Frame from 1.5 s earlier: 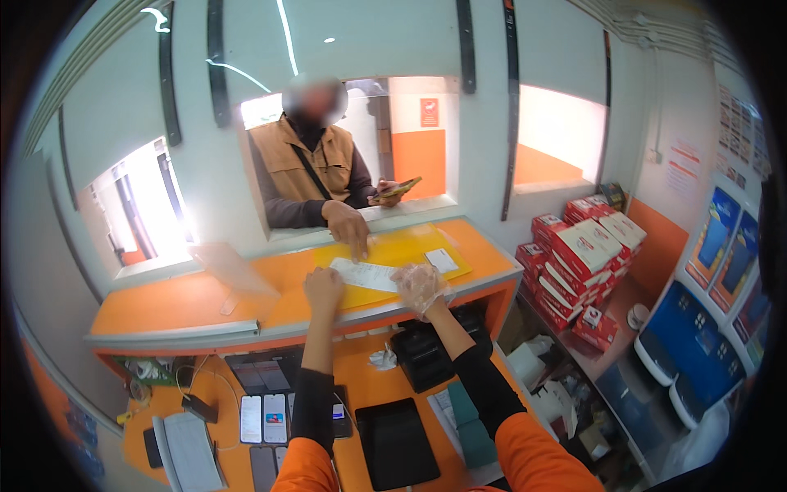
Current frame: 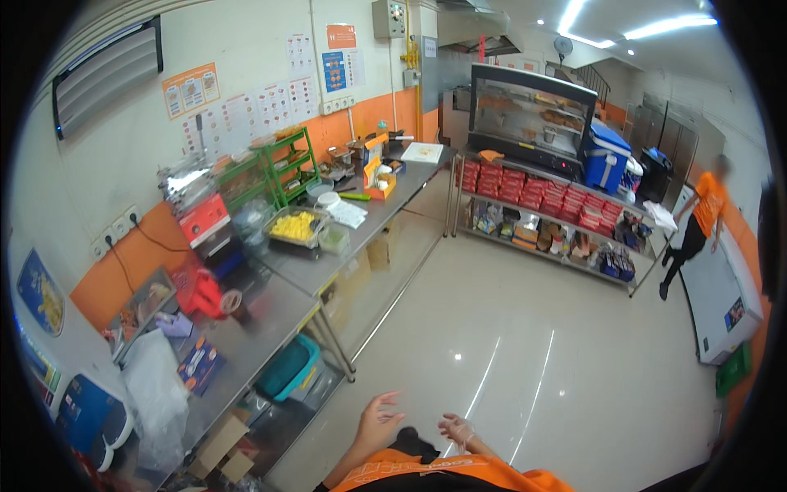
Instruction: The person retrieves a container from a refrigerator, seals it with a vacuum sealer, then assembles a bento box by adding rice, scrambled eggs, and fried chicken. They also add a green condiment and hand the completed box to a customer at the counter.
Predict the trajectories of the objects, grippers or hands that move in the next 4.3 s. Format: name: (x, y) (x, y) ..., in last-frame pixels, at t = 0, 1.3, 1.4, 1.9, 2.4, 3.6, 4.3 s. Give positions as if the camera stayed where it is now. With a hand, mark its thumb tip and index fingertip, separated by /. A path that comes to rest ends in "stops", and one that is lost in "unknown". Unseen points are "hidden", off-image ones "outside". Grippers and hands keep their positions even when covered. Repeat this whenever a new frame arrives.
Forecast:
clear tub of green sauce: (334, 239) (343, 187) (345, 175) (373, 148) (381, 140) stops
lime green measuring spoon: (354, 197) (354, 197) (349, 198) (390, 168) (386, 160) (393, 172) (397, 166)
left hand: (403, 418)/(394, 392) (361, 247)/(331, 245) (363, 239)/(332, 234) (393, 201)/(368, 202) (399, 191)/(373, 191) (390, 186)/(366, 186) (388, 188)/(363, 185)
right hand: (438, 420)/(444, 413) (362, 211)/(359, 207) (360, 211)/(360, 207) (408, 178)/(396, 175) (411, 168)/(396, 168) (408, 177)/(398, 181) (412, 173)/(404, 176)

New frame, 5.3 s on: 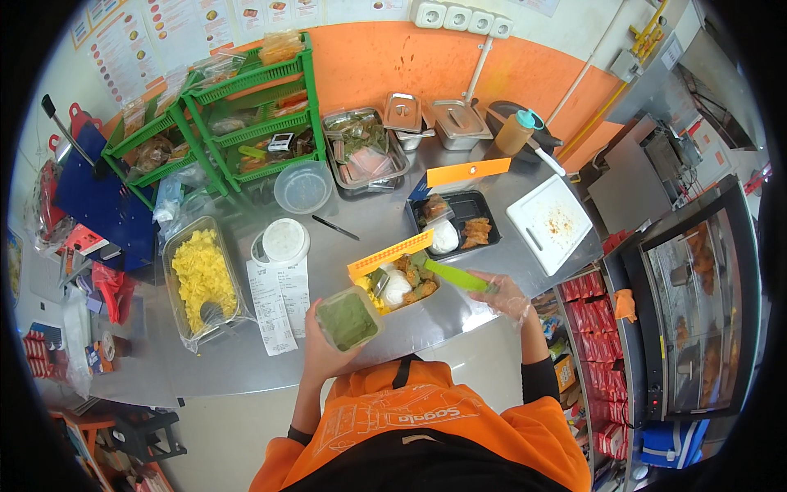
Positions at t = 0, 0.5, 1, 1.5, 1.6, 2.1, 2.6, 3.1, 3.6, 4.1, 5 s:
clear tub of green sauce: (348, 320) (347, 321) (349, 321) (349, 321) (349, 321) (347, 324) (350, 326) (357, 328) (361, 331) (401, 339) (574, 477)
lime green measuring spoon: (453, 274) (462, 279) (467, 292) (468, 294) (467, 288) (457, 274) (456, 279) (462, 290) (396, 335) (438, 360) outside
left hand: (361, 343)/(319, 300) (360, 344)/(319, 300) (362, 345)/(320, 299) (361, 345)/(319, 300) (362, 345)/(320, 300) (360, 347)/(318, 304) (364, 349)/(320, 308) (372, 352)/(328, 309) (382, 354)/(333, 315) (412, 364)/(388, 314) (566, 486)/(589, 468)
right hand: (470, 298)/(469, 274) (477, 299)/(476, 275) (484, 315)/(484, 292) (486, 314)/(483, 291) (486, 308)/(484, 284) (476, 295)/(472, 270) (475, 301)/(469, 274) (477, 318)/(479, 292) (451, 351)/(428, 345) (476, 390)/(466, 373) outside

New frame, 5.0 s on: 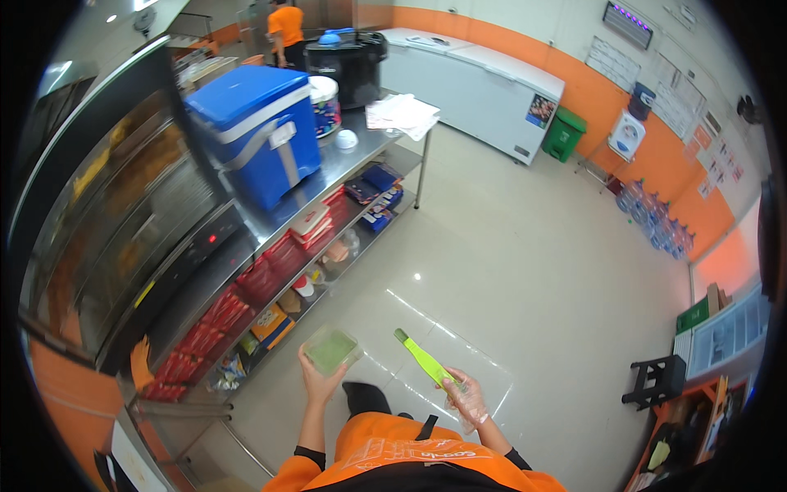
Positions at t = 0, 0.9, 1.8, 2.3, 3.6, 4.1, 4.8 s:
clear tub of green sauce: (330, 351) (397, 170) (387, 165) (387, 165) hidden hidden hidden
lime green measuring spoon: (425, 359) (458, 216) (415, 177) (397, 169) hidden hidden hidden
left hand: (343, 367)/(306, 343) (409, 173)/(386, 167) (372, 174)/(352, 164) (364, 174)/(343, 167) (411, 170)/(391, 160) (445, 193)/(427, 185) (352, 317)/(340, 316)
right hand: (442, 381)/(442, 370) (461, 222)/(462, 225) (422, 183)/(421, 182) (400, 174)/(400, 172) (457, 214)/(462, 215) (439, 206)/(432, 223) (313, 323)/(322, 338)

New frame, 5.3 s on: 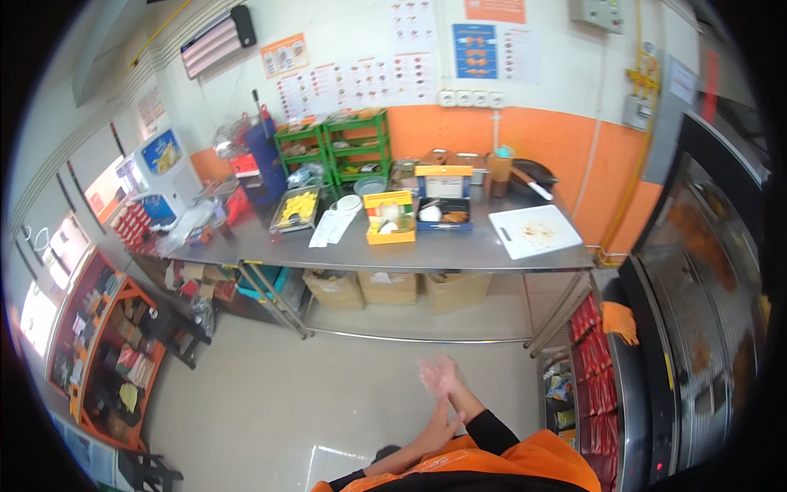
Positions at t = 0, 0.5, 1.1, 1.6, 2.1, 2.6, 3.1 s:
black pen: hidden hidden (372, 178) (378, 201) (354, 214) (343, 221) (340, 223)
left hand: (462, 413)/(443, 391) (337, 261)/(324, 255) (302, 172)/(314, 170) (326, 161)/(324, 173) (328, 249)/(336, 241) (333, 255)/(340, 244) (332, 257)/(339, 245)
right hand: (441, 353)/(431, 356) (327, 276)/(339, 252) (317, 232)/(315, 217) (380, 216)/(390, 209) (355, 232)/(358, 235) (346, 234)/(348, 234) (343, 239)/(345, 239)

